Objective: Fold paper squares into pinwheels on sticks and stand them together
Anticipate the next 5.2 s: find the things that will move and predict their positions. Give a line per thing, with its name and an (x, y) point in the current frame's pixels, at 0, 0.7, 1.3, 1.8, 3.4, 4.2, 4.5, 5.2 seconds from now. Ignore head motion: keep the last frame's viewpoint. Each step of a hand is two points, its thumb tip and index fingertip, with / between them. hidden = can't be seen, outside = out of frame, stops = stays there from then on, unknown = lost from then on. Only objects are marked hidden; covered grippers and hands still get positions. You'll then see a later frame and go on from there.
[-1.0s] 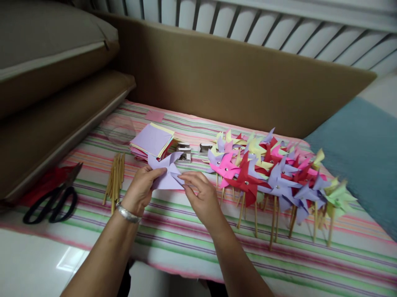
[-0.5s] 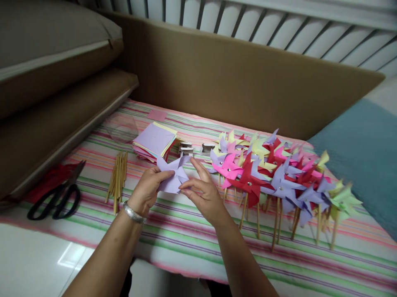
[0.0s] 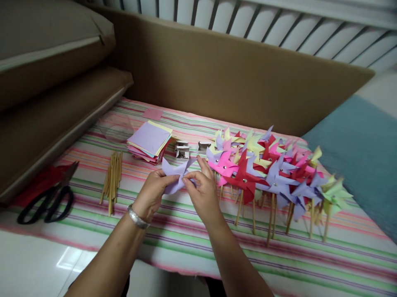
lavender paper pinwheel: (179, 176) (180, 177) (174, 174) (181, 180) (96, 151) (155, 161) (171, 170) (171, 172)
small metal thumbtack: hidden hidden hidden hidden hidden (194, 168) (192, 180) (193, 179)
left hand: (183, 176)/(182, 174) (184, 179)/(183, 176) (177, 174)/(177, 174) (185, 180)/(185, 177) (96, 151)/(95, 151) (156, 161)/(154, 160) (173, 169)/(169, 168) (175, 172)/(172, 172)
right hand: (185, 179)/(183, 180) (186, 179)/(184, 180) (193, 172)/(193, 167) (181, 181)/(182, 182) unknown

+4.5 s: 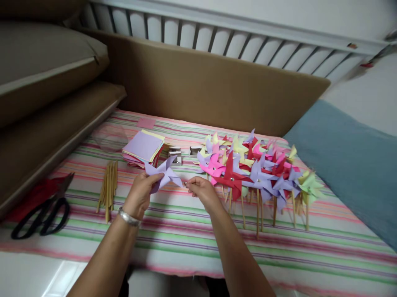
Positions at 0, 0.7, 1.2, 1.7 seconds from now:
lavender paper pinwheel: (165, 174) (166, 177) (178, 181) (178, 182)
left hand: (166, 174)/(164, 173) (169, 177)/(167, 177) (183, 179)/(182, 177) (183, 180)/(182, 177)

